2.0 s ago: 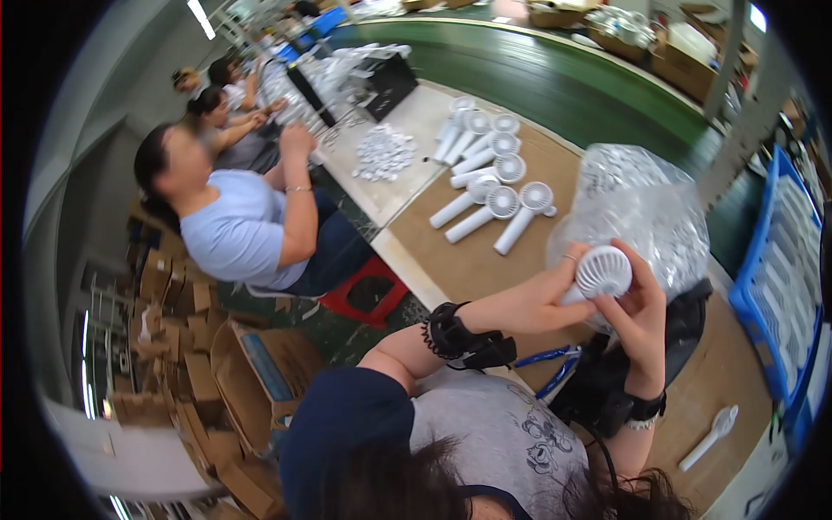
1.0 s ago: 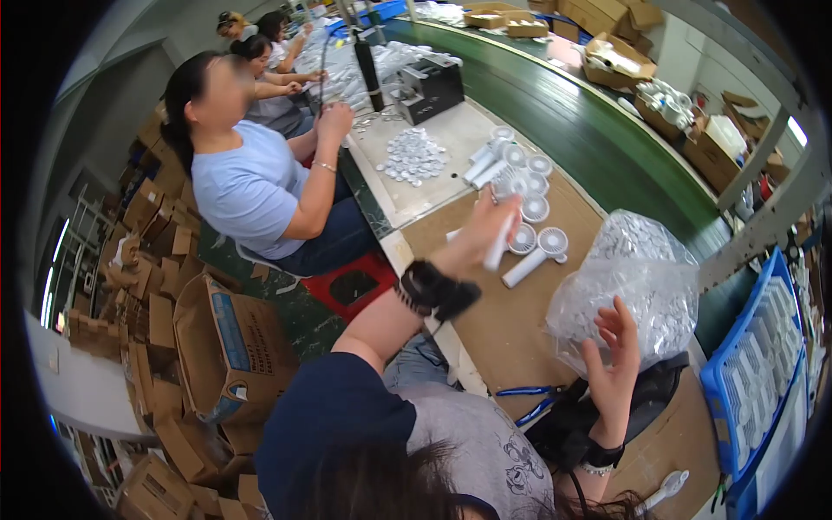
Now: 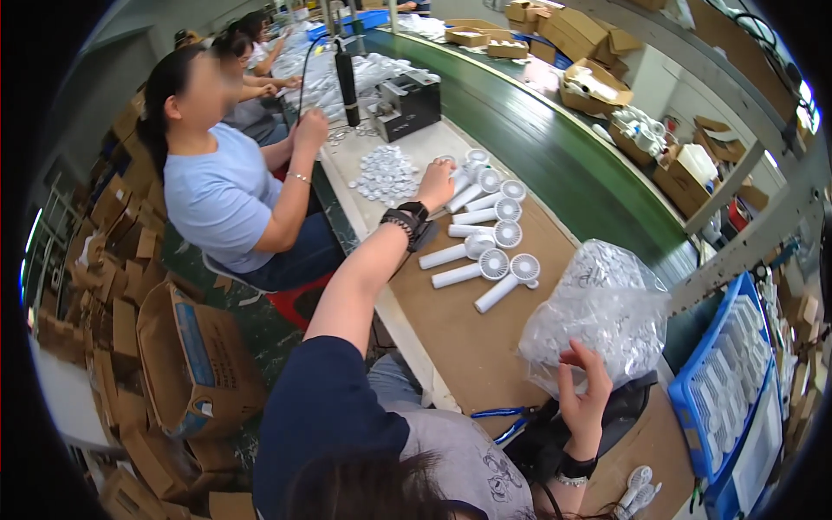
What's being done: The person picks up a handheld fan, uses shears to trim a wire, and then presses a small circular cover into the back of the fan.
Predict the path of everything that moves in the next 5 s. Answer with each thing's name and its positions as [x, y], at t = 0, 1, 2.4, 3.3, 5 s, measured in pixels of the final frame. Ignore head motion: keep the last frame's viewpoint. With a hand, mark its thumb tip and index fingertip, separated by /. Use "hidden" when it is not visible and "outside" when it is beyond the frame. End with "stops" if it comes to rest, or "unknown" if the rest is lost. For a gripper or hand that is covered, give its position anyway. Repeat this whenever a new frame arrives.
white handheld fan: [463, 248] [479, 237] [558, 355] [566, 342] [565, 346]
left hand: [454, 178]/[450, 167] [484, 212]/[496, 205] [560, 340]/[571, 352] [564, 360]/[578, 330] unknown
right hand: [568, 367]/[575, 342] [557, 372]/[561, 346] [574, 368]/[601, 338] [573, 374]/[588, 361] [564, 384]/[579, 376]

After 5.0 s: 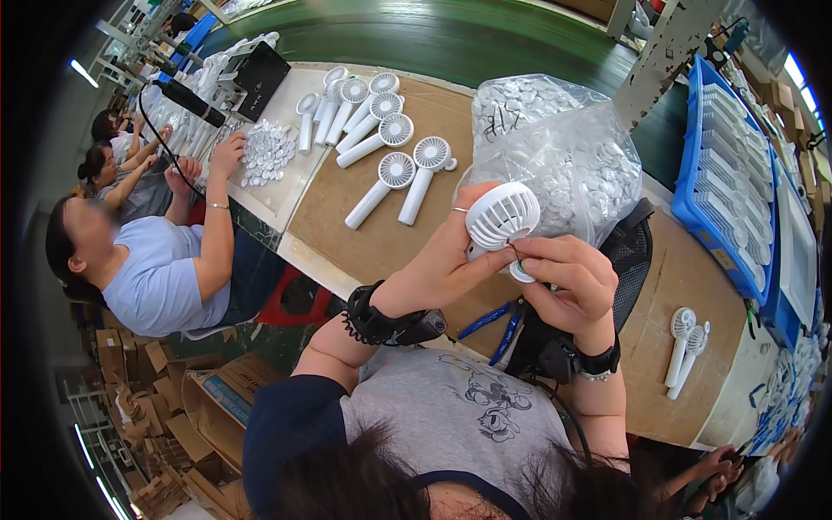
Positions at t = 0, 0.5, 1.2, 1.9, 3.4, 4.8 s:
white handheld fan: [494, 230] [496, 233] [497, 234] [498, 233] [500, 237] [516, 240]
right hand: [522, 274]/[530, 262] [524, 272]/[529, 261] [522, 268]/[530, 258] [519, 275]/[526, 262] [517, 277]/[523, 263] [533, 262]/[549, 250]

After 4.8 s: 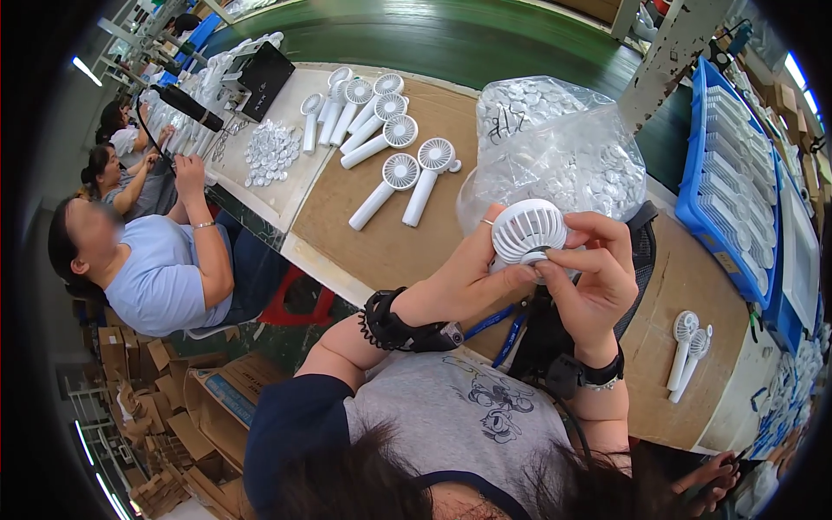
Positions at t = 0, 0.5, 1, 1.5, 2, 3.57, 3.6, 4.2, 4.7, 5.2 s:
white handheld fan: [520, 243] [522, 243] [521, 244] [519, 246] [514, 256] [514, 246] [514, 246] [521, 246] [526, 245] [530, 267]
right hand: [537, 265]/[553, 254] [540, 261]/[556, 249] [540, 258]/[554, 247] [537, 258]/[552, 251] [532, 273]/[550, 267] [541, 245]/[540, 193] [542, 246]/[542, 192] [533, 257]/[543, 195] [540, 252]/[546, 189] [568, 256]/[565, 186]

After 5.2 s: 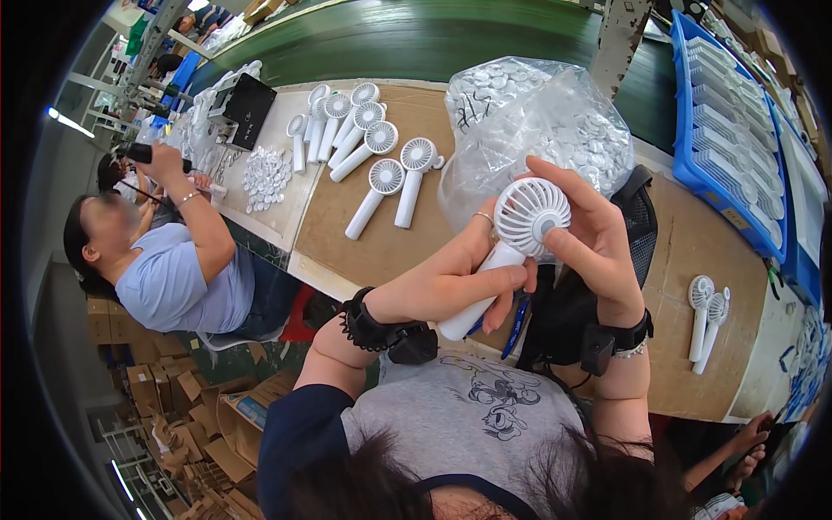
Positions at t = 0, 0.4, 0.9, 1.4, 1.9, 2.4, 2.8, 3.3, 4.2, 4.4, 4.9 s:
white handheld fan: [511, 251] [524, 253] [525, 241] [526, 258] [535, 274] [533, 282] [538, 284] [531, 289] [516, 271] [512, 267] [510, 271]
left hand: [520, 276]/[526, 205] [519, 306]/[535, 218] [515, 281]/[542, 224] [521, 271]/[548, 257] [529, 283]/[539, 284] [537, 296]/[556, 286] [540, 298]/[558, 290] [533, 300]/[559, 281] [502, 301]/[547, 253] [496, 301]/[538, 246] [493, 311]/[529, 237]
right hand: [548, 235]/[535, 163] [569, 233]/[545, 159] [571, 221]/[584, 151] [566, 244]/[579, 233] [573, 261]/[592, 260] [569, 276]/[588, 275] [588, 300]/[609, 288] [565, 313]/[588, 292] [555, 288]/[594, 247] [542, 276]/[585, 240] [548, 267]/[598, 248]

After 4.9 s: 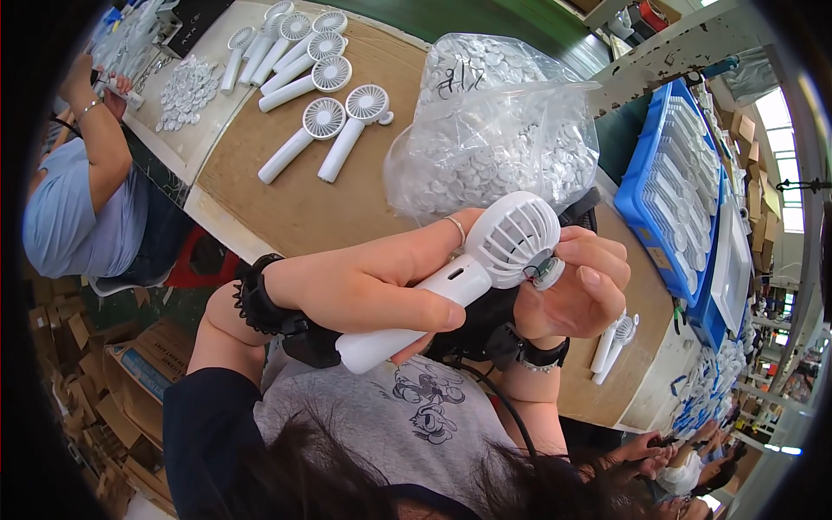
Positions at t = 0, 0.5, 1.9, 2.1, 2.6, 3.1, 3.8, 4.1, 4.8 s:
white handheld fan: [476, 270] [476, 275] [354, 242] [332, 240] [322, 237] [302, 236] [286, 235] [292, 233] [291, 240]
blue-handled shears: [425, 311] [425, 311] [425, 311] [425, 311] [396, 297] [387, 281] [357, 247] [355, 241] [352, 241]
left hand: [461, 318]/[497, 234] [460, 325]/[498, 224] [348, 153]/[382, 191] [326, 157]/[356, 187] [312, 158]/[345, 186] [277, 154]/[322, 182] [220, 163]/[290, 179] [222, 164]/[297, 179] [225, 223]/[300, 192]
right hand: [515, 273]/[583, 271] [515, 268]/[580, 269] [416, 235]/[412, 207] [453, 280]/[457, 252] [418, 303]/[420, 268] [399, 310]/[405, 264] [373, 269]/[375, 232] [364, 265]/[371, 227] [365, 269]/[364, 230]

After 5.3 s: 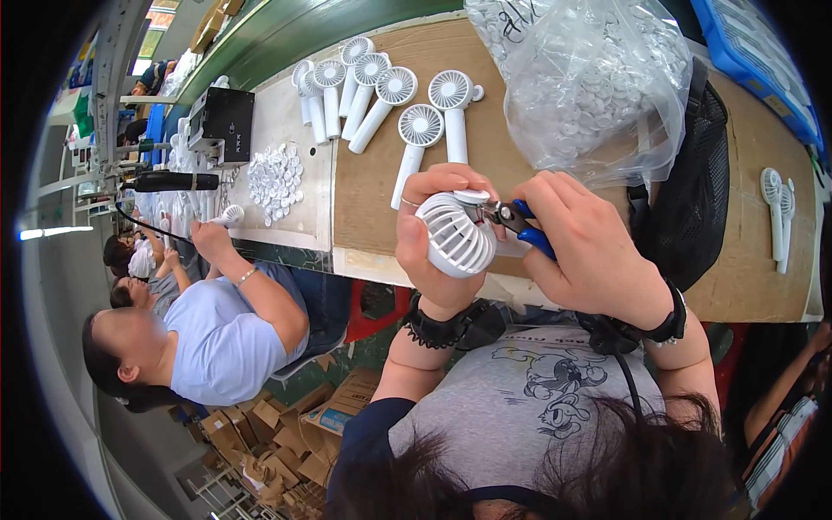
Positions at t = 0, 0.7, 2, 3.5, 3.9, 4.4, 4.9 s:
blue-handled shears: [519, 224] [516, 219] [518, 203] stops
left hand: [393, 222]/[459, 182] [368, 228]/[444, 183] [417, 213]/[450, 181] [420, 203]/[450, 181] [415, 212]/[450, 183] stops
right hand: [545, 242]/[528, 205] [536, 239]/[528, 203] [542, 229]/[539, 199] [531, 228]/[535, 206] stops

